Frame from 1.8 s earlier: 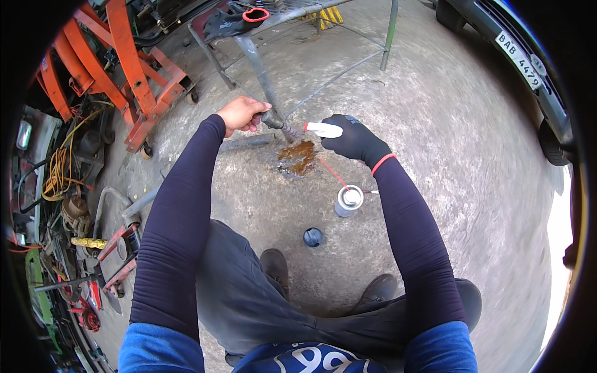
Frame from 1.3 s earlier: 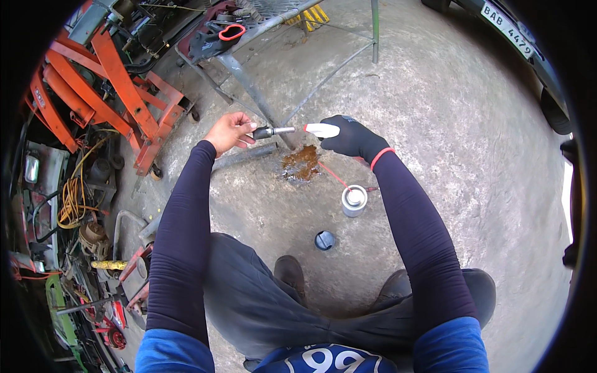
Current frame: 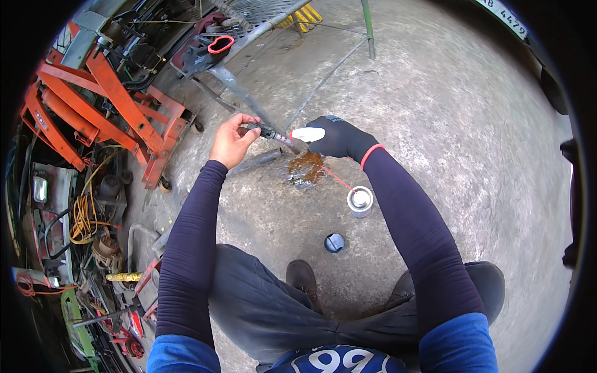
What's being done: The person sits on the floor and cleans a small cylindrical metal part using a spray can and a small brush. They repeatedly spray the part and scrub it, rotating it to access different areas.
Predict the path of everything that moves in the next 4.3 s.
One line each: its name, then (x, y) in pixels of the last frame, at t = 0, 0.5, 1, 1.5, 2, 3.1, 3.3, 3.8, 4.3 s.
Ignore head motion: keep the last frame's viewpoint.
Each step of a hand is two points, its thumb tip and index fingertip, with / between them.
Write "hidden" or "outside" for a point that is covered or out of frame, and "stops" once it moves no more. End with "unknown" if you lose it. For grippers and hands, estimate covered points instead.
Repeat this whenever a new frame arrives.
cylindrical metal valve part: (270, 133) (268, 134) (267, 132) (257, 129) (257, 129) (246, 129) (254, 135) (262, 139) (269, 116)
red trigger spray bottle: (316, 137) (315, 135) (327, 134) (329, 131) (325, 126) (358, 143) (359, 142) (356, 148) (356, 148)
small toothbrush: (382, 187) (382, 187) (382, 187) (382, 187) (382, 187) (382, 187) (382, 187) (388, 188) (368, 137)
left hand: (257, 131)/(254, 125) (257, 130)/(255, 125) (254, 127)/(252, 123) (237, 124)/(239, 123) (238, 124)/(241, 127) (227, 124)/(231, 132) (233, 127)/(236, 134) (242, 128)/(245, 138) (246, 116)/(251, 122)
right hand: (311, 146)/(307, 136) (309, 143)/(302, 135) (320, 145)/(315, 135) (317, 143)/(312, 132) (310, 138)/(307, 129) (352, 148)/(358, 136) (368, 156)/(367, 137) (391, 192)/(391, 185) (395, 140)/(390, 135)

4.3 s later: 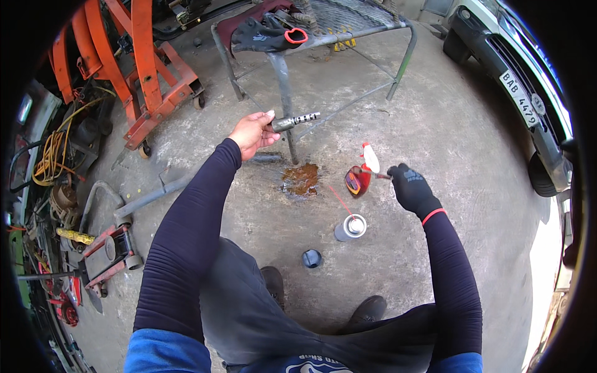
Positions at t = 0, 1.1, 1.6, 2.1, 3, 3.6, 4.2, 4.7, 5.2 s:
cylindrical metal valve part: (294, 121) (301, 122) (303, 122) (302, 122) (308, 118) (301, 126) (305, 125) (298, 128) (295, 134)
small toothbrush: (384, 176) (321, 132) (319, 133) (325, 132) (348, 125) (333, 136) (339, 131) (323, 143) (317, 150)
left hand: (272, 112)/(274, 120) (276, 115)/(280, 125) (278, 115)/(283, 124) (278, 116)/(283, 125) (282, 120)/(287, 130) (286, 119)/(280, 128) (291, 118)/(282, 123) (287, 126)/(277, 119) (288, 136)/(283, 124)
right hand: (396, 182)/(392, 177) (338, 143)/(345, 152) (336, 143)/(343, 156) (339, 141)/(344, 154) (353, 135)/(358, 144) (340, 147)/(345, 160) (344, 143)/(348, 158) (334, 150)/(339, 167) (324, 162)/(327, 169)

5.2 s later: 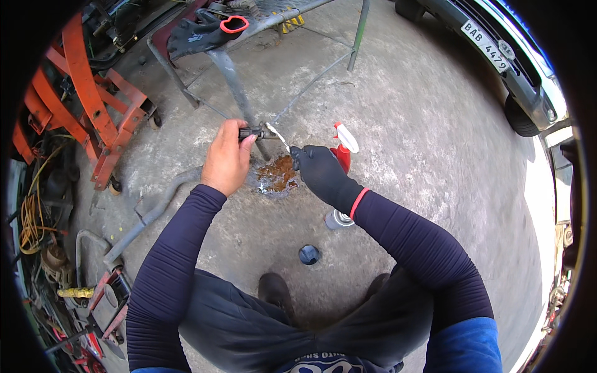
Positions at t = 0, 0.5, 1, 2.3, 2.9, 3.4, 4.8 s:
cylindrical metal valve part: (258, 133) (256, 128) (253, 128) (247, 154) (252, 156) (252, 157) (248, 160)
small toothbrush: (286, 145) (286, 143) (292, 143) (366, 214) stops
white aerosol can with red straw: (339, 219) (339, 219) (339, 219) (320, 204) (308, 217) (306, 217) (303, 224)
left hand: (251, 138)/(242, 126) (251, 138)/(241, 128) (247, 129)/(233, 126) (247, 139)/(235, 141) (253, 140)/(240, 141) stops
right hand: (297, 154)/(302, 161) (293, 147)/(297, 163) (294, 149)/(301, 162) (305, 188)/(320, 152) (290, 206)/(290, 174) (288, 206)/(288, 175) (283, 207)/(286, 175)

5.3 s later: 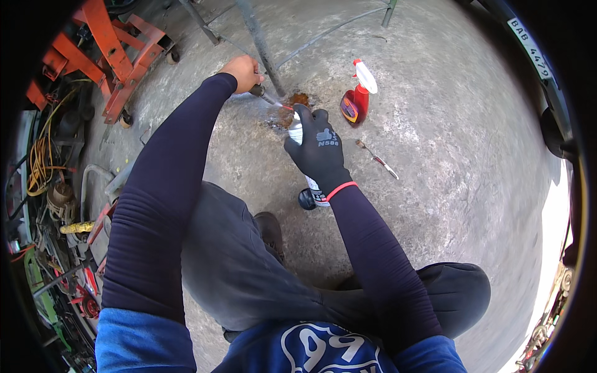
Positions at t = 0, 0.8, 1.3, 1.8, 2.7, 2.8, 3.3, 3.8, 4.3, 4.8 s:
cylindrical metal valve part: (261, 92) (258, 84) (260, 83) (259, 81) (252, 89) stops
white aerosol can with red straw: (310, 160) (307, 154) (301, 155) (309, 162) (314, 151) (308, 149) (298, 151) (305, 160) (318, 160) (300, 150)
left hand: (263, 78)/(251, 75) (256, 68)/(238, 84) (254, 69)/(236, 86) (255, 68)/(239, 87) (243, 81)/(242, 70) (244, 84)/(244, 73) (246, 86)/(246, 75) (248, 86)/(248, 76) (239, 86)/(244, 79) (248, 81)/(244, 79)
right hand: (291, 141)/(299, 109) (288, 133)/(298, 98) (286, 135)/(294, 101) (291, 138)/(307, 109) (295, 131)/(305, 96) (287, 131)/(294, 96) (277, 132)/(286, 98) (282, 130)/(291, 99) (301, 135)/(310, 105) (279, 128)/(289, 95)

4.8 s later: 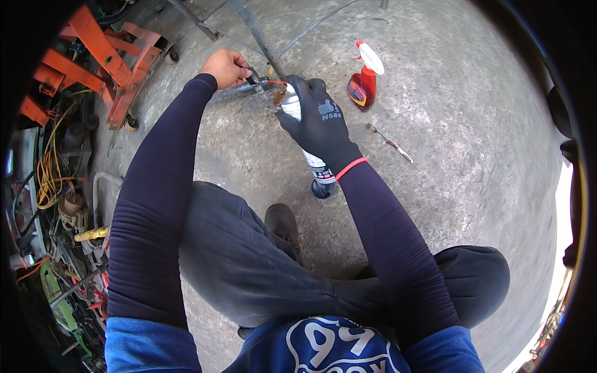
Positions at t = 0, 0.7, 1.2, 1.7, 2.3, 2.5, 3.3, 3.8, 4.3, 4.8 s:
cylindrical metal valve part: (256, 80) (253, 80) (237, 69) (232, 69) (234, 70) (234, 70) (238, 71) (241, 76) (235, 84) (232, 89)
white aerosol can with red straw: (309, 137) (309, 140) (325, 128) (318, 126) (320, 127) (318, 127) (315, 134) (305, 138) (365, 107) (350, 102)
left hand: (250, 72)/(245, 71) (247, 68)/(241, 69) (221, 53)/(219, 64) (211, 54)/(213, 64) (214, 54)/(215, 64) (215, 54)/(217, 63) (222, 53)/(219, 66) (230, 55)/(223, 69) (230, 68)/(223, 76) (223, 85)/(224, 78)
right hand: (285, 117)/(292, 82) (288, 122)/(294, 89) (313, 94)/(327, 66) (298, 94)/(311, 64) (298, 97)/(312, 65) (296, 99)/(310, 66) (291, 107)/(300, 70) (285, 115)/(293, 81) (390, 58)/(363, 47) (395, 38)/(379, 29)

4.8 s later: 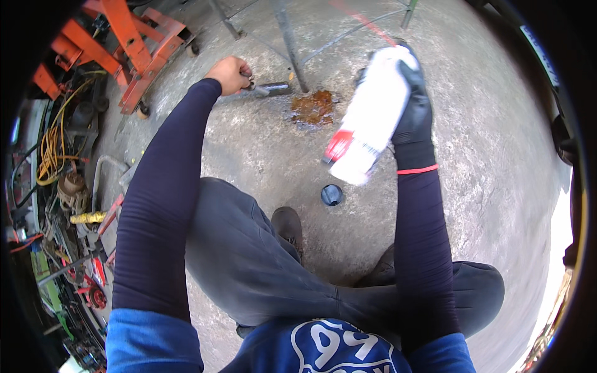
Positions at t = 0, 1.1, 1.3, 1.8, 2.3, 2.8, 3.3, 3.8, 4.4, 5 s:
cylindrical metal valve part: (255, 89) (264, 74) (267, 75) (266, 76) (260, 77) (259, 73) (262, 74) (264, 75) (264, 76) (259, 65)
white aerosol can with red straw: (371, 116) (322, 143) (322, 144) (320, 145) (333, 141) (325, 142) (321, 143) (328, 132) (323, 138) (335, 131)
left hand: (247, 84)/(248, 77) (255, 57)/(250, 67) (258, 57)/(252, 68) (259, 59)/(253, 70) (249, 60)/(247, 71) (245, 57)/(243, 68) (248, 58)/(246, 69) (250, 57)/(247, 70) (254, 58)/(249, 71) (241, 52)/(241, 62)
right hand: (420, 63)/(406, 52) (304, 121)/(312, 86) (304, 122)/(313, 88) (300, 122)/(309, 87) (315, 118)/(326, 85) (303, 120)/(312, 85) (301, 122)/(310, 87) (308, 111)/(320, 71) (305, 119)/(312, 83) (318, 105)/(335, 68)

